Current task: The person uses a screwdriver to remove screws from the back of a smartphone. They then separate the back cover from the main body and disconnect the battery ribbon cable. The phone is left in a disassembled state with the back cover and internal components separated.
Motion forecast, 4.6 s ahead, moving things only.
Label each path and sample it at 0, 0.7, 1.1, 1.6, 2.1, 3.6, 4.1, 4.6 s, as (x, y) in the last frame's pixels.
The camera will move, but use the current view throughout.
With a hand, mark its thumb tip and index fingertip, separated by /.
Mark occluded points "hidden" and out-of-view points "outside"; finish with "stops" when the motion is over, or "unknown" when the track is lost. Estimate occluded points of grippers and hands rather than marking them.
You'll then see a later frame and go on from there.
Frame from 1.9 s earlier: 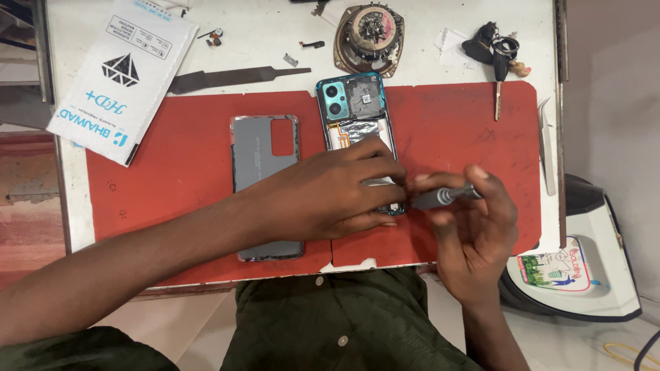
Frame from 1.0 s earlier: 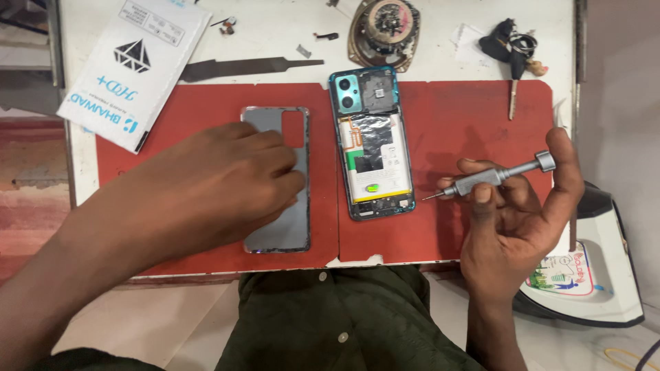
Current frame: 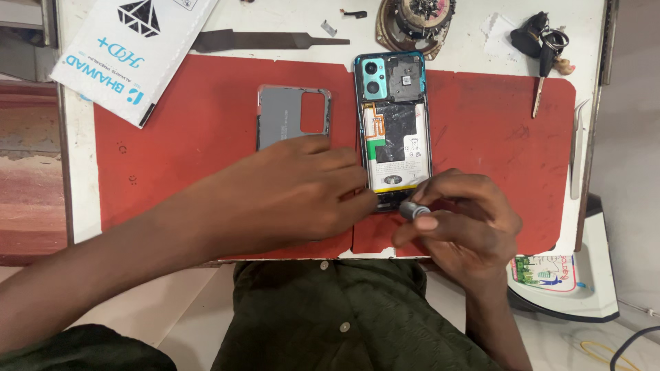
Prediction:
silver precision screwdriver: (412, 210) (416, 201) (421, 203) (428, 203) (428, 202) (405, 186) (394, 206) (378, 203)
left hand: (336, 208)/(351, 198) (376, 216)/(368, 192) (377, 227)/(370, 181) (376, 223)/(362, 185) (363, 199)/(356, 195) (279, 188)/(265, 186) (301, 204)/(281, 190) (348, 225)/(344, 197)
right hand: (389, 227)/(421, 218) (429, 194)/(439, 195) (430, 199)/(446, 194) (459, 193)/(457, 188) (449, 195)/(453, 183) (408, 191)/(438, 140) (395, 209)/(402, 179) (403, 204)/(384, 199)

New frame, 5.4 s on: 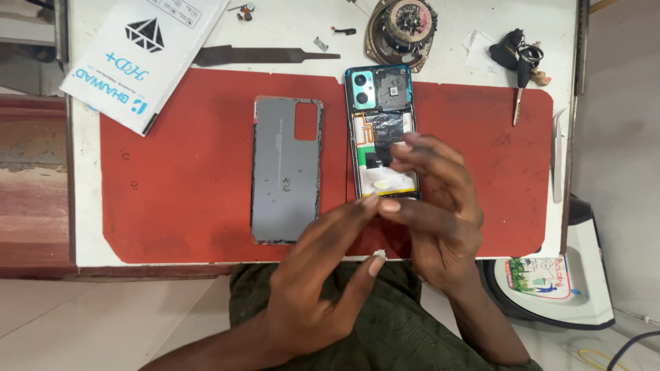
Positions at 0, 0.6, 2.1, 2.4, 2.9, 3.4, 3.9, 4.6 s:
silver precision screwdriver: (378, 214) (381, 219) (379, 214) (381, 214) (419, 189) (402, 191) (445, 184) (493, 168)
left hand: (375, 261)/(370, 219) (349, 225)/(349, 214) (359, 230)/(358, 205) (358, 228)/(355, 208) (364, 226)/(348, 208) (363, 226)/(351, 208) (357, 221)/(355, 207) (339, 221)/(349, 203)
right hand: (389, 209)/(383, 208) (370, 234)/(374, 229) (403, 220)/(387, 217) (396, 223)/(388, 215) (411, 198)/(451, 153) (402, 199)/(429, 151) (429, 192)/(495, 154) (476, 171)/(563, 143)

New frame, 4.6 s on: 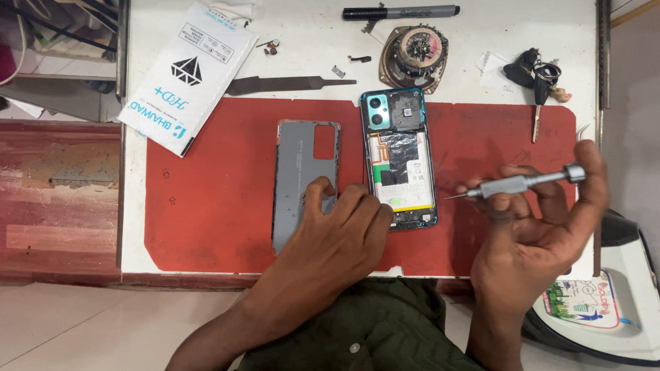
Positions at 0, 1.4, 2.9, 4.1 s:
silver precision screwdriver: (514, 184) (510, 158) (489, 149) (489, 151)
right hand: (495, 188)/(586, 160) (502, 163)/(570, 110) (471, 153)/(527, 102) (469, 155)/(523, 104)

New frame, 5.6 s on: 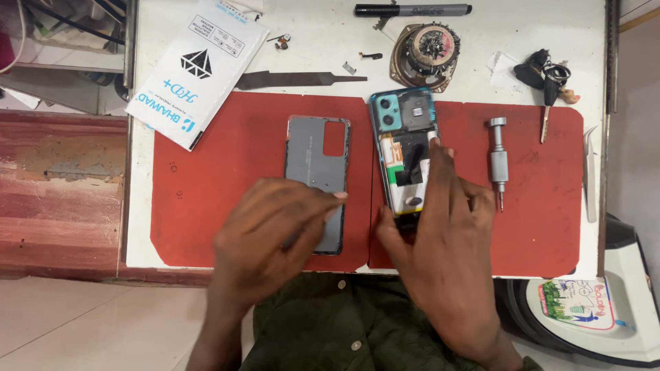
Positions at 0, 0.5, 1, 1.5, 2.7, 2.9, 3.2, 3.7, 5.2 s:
opened blue smartphone body: (407, 157) (477, 162) (405, 154) (383, 141) (364, 148) (365, 150) (361, 153) (347, 150) (322, 146)
left hand: (323, 211)/(333, 194) (385, 214)/(414, 162) (430, 219)/(386, 113) (387, 170)/(364, 112) (385, 179)/(336, 121) (382, 182)/(333, 124) (380, 184)/(329, 129) (369, 172)/(320, 126) (351, 170)/(288, 130)
right hand: (383, 215)/(438, 148) (479, 194)/(500, 186) (525, 231)/(482, 181) (412, 236)/(407, 228) (394, 233)/(393, 227) (391, 237)/(387, 227) (390, 236)/(387, 230) (389, 229)/(384, 218) (379, 221)/(374, 207)

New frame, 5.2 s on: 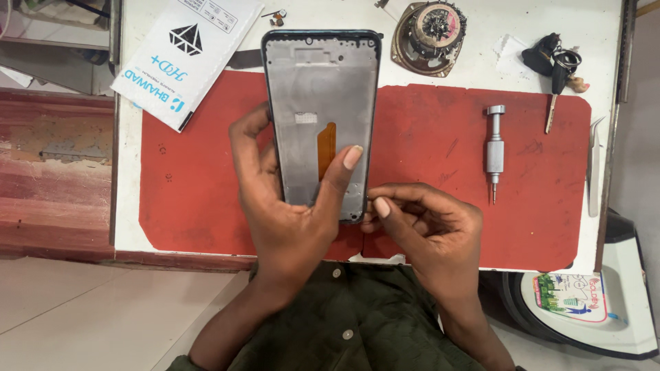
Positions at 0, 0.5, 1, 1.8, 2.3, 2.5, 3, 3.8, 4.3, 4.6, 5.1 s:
opened blue smartphone body: (322, 126) (326, 132) (293, 128) (274, 137) (243, 130) (269, 129) (313, 136) (332, 142) (361, 167) (362, 178) (368, 190)
black SIM card tray: hidden hidden (340, 200) (319, 205) (314, 205) hidden hidden hidden hidden hidden hidden
left hand: (351, 151)/(285, 107) (350, 154)/(288, 114) (322, 149)/(260, 106) (296, 151)/(244, 109) (262, 140)/(215, 105) (284, 146)/(241, 101) (336, 156)/(285, 108) (351, 164)/(324, 125) (371, 199)/(344, 145) (372, 208)/(352, 151) (374, 216)/(355, 151)
right hand: (380, 207)/(374, 192) (369, 205)/(370, 193) (352, 210)/(351, 182) (342, 211)/(331, 188) (338, 212)/(336, 177) (346, 207)/(346, 181) (366, 220)/(362, 210) (380, 212)/(380, 197) (392, 197)/(407, 167) (396, 196)/(398, 169) (414, 181)/(405, 184)

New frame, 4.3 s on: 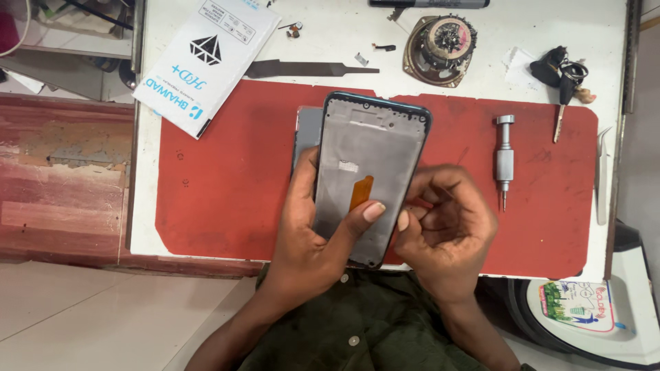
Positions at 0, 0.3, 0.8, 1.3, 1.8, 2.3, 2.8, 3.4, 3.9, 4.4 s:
opened blue smartphone body: (368, 177) (370, 188) (375, 200) (386, 214) (381, 214) (384, 223) (381, 240) (365, 255) (358, 265) (347, 277)
left hand: (378, 208)/(352, 156) (380, 217)/(360, 162) (381, 225)/(362, 161) (392, 242)/(379, 181) (390, 243)/(379, 181) (383, 257)/(357, 185) (382, 271)/(381, 210) (357, 275)/(376, 238) (355, 286)/(367, 252) (336, 297)/(344, 263)
right hand: (399, 207)/(413, 178) (403, 205)/(404, 180) (420, 191)/(411, 194) (456, 193)/(444, 169) (459, 190)/(442, 167) (469, 194)/(440, 185) (484, 218)/(449, 202) (439, 235)/(418, 221) (424, 242)/(414, 240) (416, 269)/(399, 257)

